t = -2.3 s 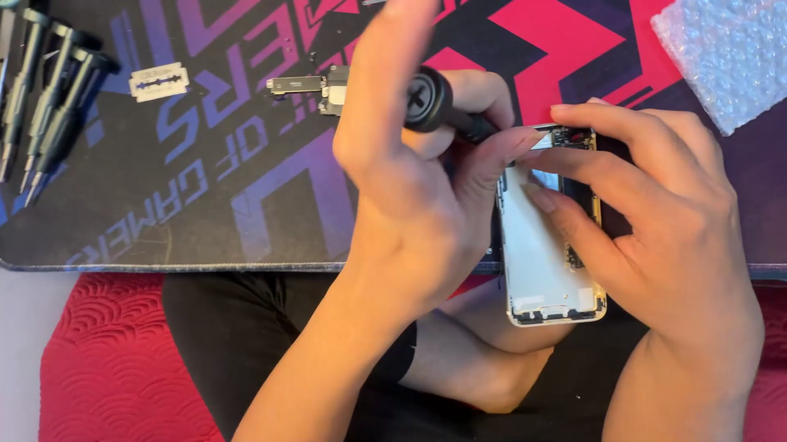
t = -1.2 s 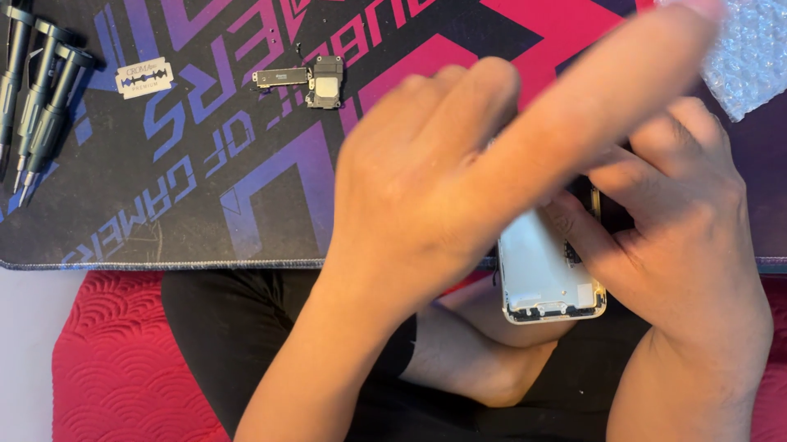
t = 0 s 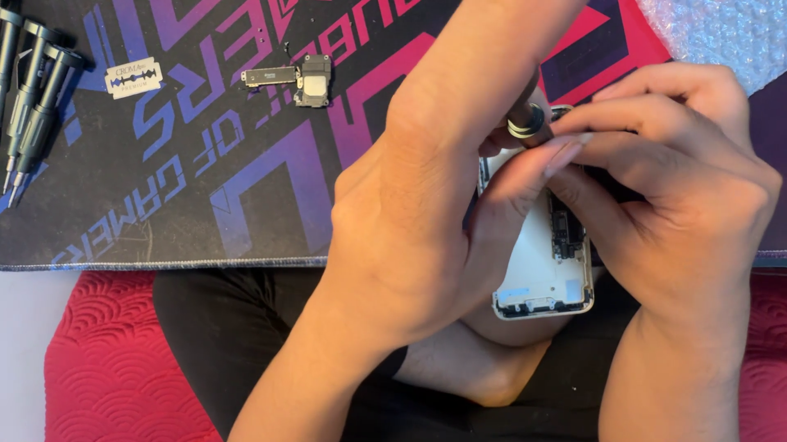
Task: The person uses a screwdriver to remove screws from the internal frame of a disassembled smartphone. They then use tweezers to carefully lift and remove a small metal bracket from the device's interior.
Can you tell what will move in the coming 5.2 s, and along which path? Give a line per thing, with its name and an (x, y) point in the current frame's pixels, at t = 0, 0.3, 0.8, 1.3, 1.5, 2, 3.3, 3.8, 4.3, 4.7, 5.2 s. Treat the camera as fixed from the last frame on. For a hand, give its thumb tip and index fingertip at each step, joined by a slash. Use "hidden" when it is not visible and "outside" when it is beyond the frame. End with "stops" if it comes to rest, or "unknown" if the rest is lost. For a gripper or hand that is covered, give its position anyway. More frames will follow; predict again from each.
dark precision screwdriver: (525, 119) (490, 110) hidden hidden hidden (502, 105) (485, 105) (500, 117) (481, 91) (482, 89) (487, 90)
left hand: (543, 146)/(512, 68) (524, 125)/(471, 5) (533, 124)/outside (596, 140)/(501, 49) (537, 94)/(562, 68) (579, 127)/outside (528, 115)/outside (559, 133)/(476, 3) (507, 89)/outside (508, 89)/outside (516, 92)/outside
right hand: (539, 144)/(553, 147) (563, 110)/(583, 118) (597, 84)/(617, 103) (621, 81)/(607, 104) (599, 99)/(599, 108) (562, 122)/(564, 122) (534, 149)/(564, 147) (544, 147)/(555, 151) (594, 100)/(589, 117) (571, 103)/(591, 113) (578, 98)/(595, 106)

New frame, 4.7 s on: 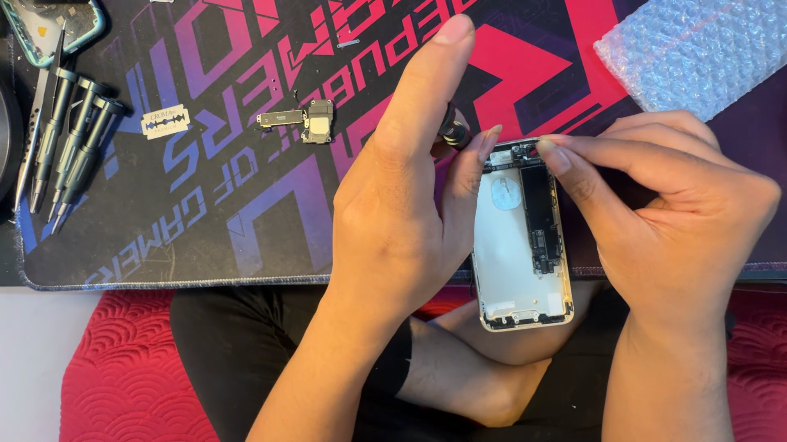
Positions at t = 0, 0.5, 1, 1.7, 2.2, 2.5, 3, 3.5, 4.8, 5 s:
dark precision screwdriver: (454, 129) (460, 129) (465, 130) (474, 131) (490, 110) (500, 96) hidden hidden (181, 83) (89, 89)
left hand: (478, 127)/(443, 53) (487, 129)/(454, 46) (526, 159)/(556, 47) (498, 136)/(487, 44) (506, 147)/(526, 56) (495, 101)/(557, 73) (562, 148)/(516, 61) (503, 110)/(544, 62) (332, 91)/(100, 1) (242, 65)/outside
right hand: (540, 135)/(558, 144) (547, 131)/(562, 138) (566, 120)/(579, 127) (552, 133)/(560, 141) (554, 133)/(558, 139) (554, 139)/(561, 144) (551, 134)/(559, 137) (552, 150)/(539, 158) (549, 113)/(546, 132) (397, 14)/(410, 16)

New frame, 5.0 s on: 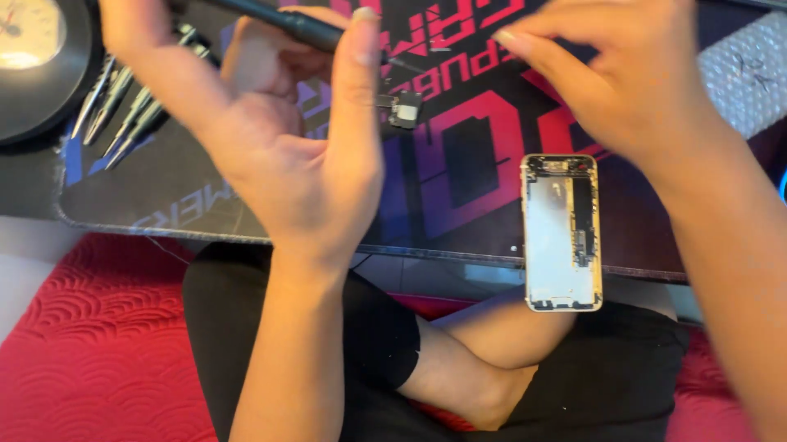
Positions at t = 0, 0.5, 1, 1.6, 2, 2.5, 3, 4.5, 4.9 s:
dark precision screwdriver: (301, 27) (279, 33) (340, 74) (490, 167) (497, 167) (505, 168) (513, 169) (519, 220) (452, 88)
opened smartphone housing: (561, 233) (561, 233) (561, 233) (531, 223) (538, 218) (538, 216) (523, 246) (528, 276) (528, 281)
left hand: (434, 39)/outside (381, 52)/(211, 2) (428, 70)/(301, 80) (481, 182)/(473, 159) (507, 195)/(525, 230) (509, 193)/(531, 227) (553, 202)/(502, 151) (451, 216)/(472, 224) (453, 103)/(431, 107)
right hand: (503, 35)/(509, 39) (485, 44)/(463, 14) (576, 139)/(584, 11) (481, 314)/(603, 158) (522, 273)/(601, 159) (538, 258)/(596, 160) (502, 326)/(594, 174) (525, 356)/(565, 196) (524, 364)/(569, 198)

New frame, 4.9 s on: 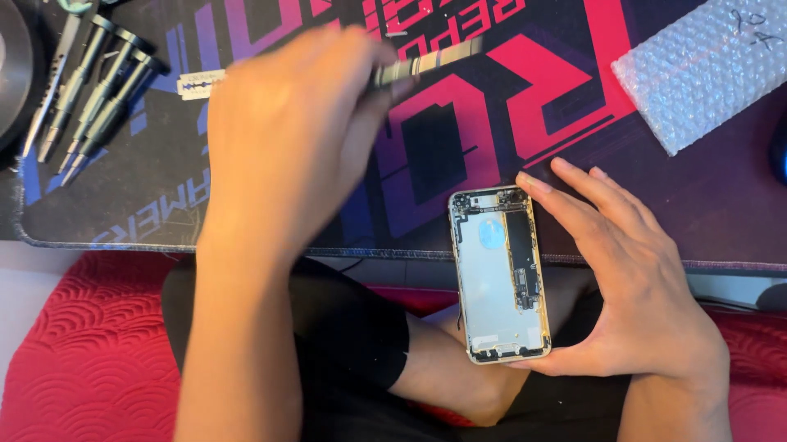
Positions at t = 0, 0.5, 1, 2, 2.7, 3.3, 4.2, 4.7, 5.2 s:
dark precision screwdriver: (391, 74) hidden hidden (418, 157) (436, 186) (455, 173) (462, 176) (466, 178) (446, 173)
right hand: (499, 361)/(532, 184) (495, 362)/(532, 191) (493, 357)/(533, 189) (494, 388)/(510, 199) (478, 383)/(493, 216) (478, 378)/(496, 227) (479, 375)/(495, 226) (473, 379)/(489, 217) (474, 380)/(490, 218)

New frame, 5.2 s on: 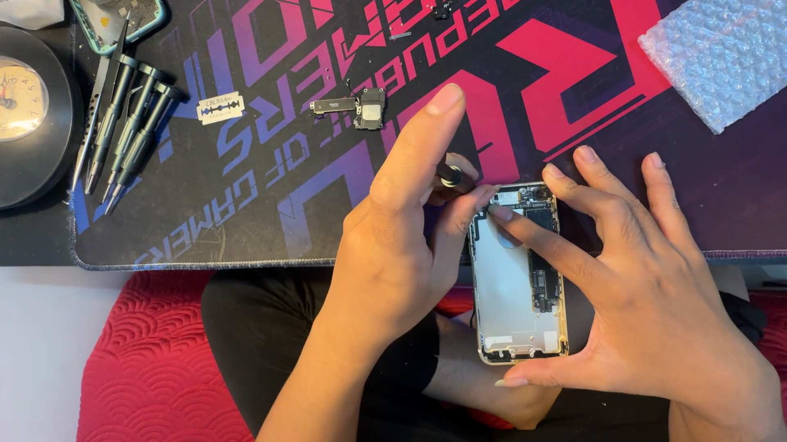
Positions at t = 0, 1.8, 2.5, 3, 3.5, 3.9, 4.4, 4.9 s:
dark precision screwdriver: (453, 178) hidden (430, 211) (113, 178) (97, 246) (187, 216) (308, 176) (438, 132)
right hand: (503, 386)/(506, 218) (509, 389)/(503, 222) (501, 388)/(505, 215) (509, 395)/(501, 220) (530, 353)/(519, 194) (524, 280)/(535, 90) (516, 143)/(518, 139) (518, 151)/(519, 149)

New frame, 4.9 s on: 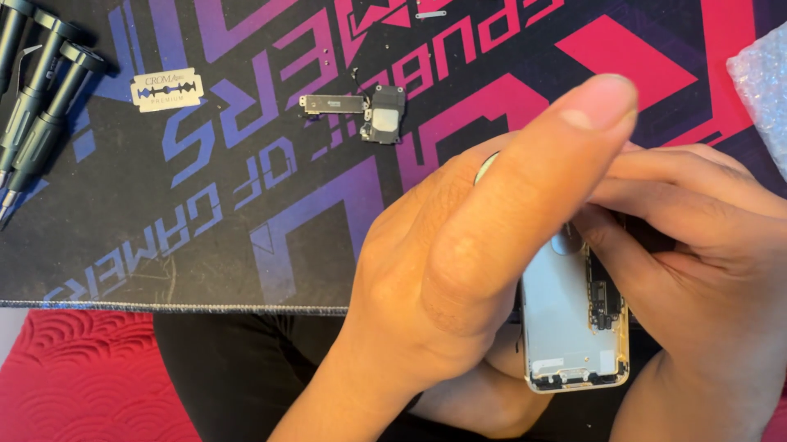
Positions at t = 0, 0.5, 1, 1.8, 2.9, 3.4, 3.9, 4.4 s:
dark precision screwdriver: (489, 169) (572, 214) hidden hidden (306, 16) (284, 44) (547, 251) (594, 259)
left hand: (586, 285)/(584, 154) (621, 281)/(614, 213) (589, 219)/(545, 167) (546, 181)/(539, 91) outside (325, 27)/(295, 7) (532, 202)/(505, 209) (521, 195)/(532, 218)
right hand: (562, 183)/(568, 183) (588, 197)/(600, 210) (590, 211)/(607, 215) (581, 172)/(593, 195) (566, 176)/(572, 168) (568, 175)/(573, 171) (610, 180)/(592, 164) (623, 184)/(594, 167)

